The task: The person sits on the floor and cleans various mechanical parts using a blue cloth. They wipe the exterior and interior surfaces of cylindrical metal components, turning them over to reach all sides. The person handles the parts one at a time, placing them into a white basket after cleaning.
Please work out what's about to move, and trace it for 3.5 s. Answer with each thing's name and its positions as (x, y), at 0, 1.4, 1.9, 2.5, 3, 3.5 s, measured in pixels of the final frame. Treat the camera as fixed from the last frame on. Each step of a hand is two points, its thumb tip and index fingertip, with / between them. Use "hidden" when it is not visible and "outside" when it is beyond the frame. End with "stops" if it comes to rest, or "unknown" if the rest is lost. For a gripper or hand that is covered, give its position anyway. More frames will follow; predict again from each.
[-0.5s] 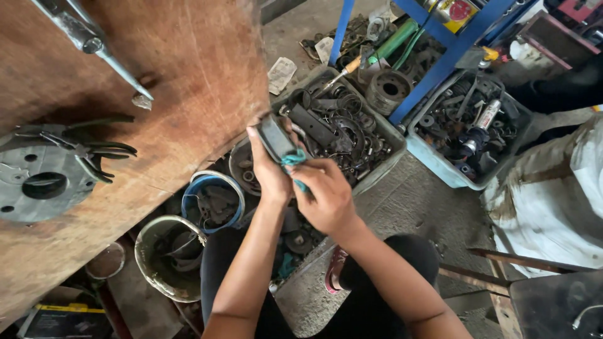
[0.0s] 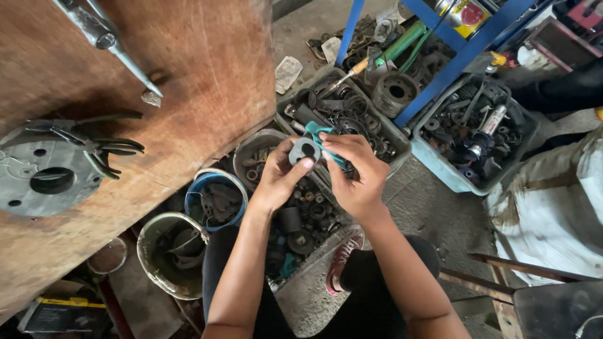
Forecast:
gray cylindrical metal part: (303, 153) (292, 157) (298, 158) (303, 151) (306, 149) (290, 156)
blue-green cloth: (322, 139) (295, 160) (300, 157) (295, 162) (307, 153) (314, 147)
left hand: (313, 160)/(313, 148) (270, 143)/(302, 129) (277, 141)/(304, 131) (277, 141)/(309, 134) (291, 151)/(322, 143) (279, 150)/(291, 130)
right hand: (325, 152)/(328, 144) (309, 161)/(308, 150) (308, 166)/(306, 154) (293, 187)/(286, 174) (301, 174)/(297, 164) (315, 162)/(313, 150)

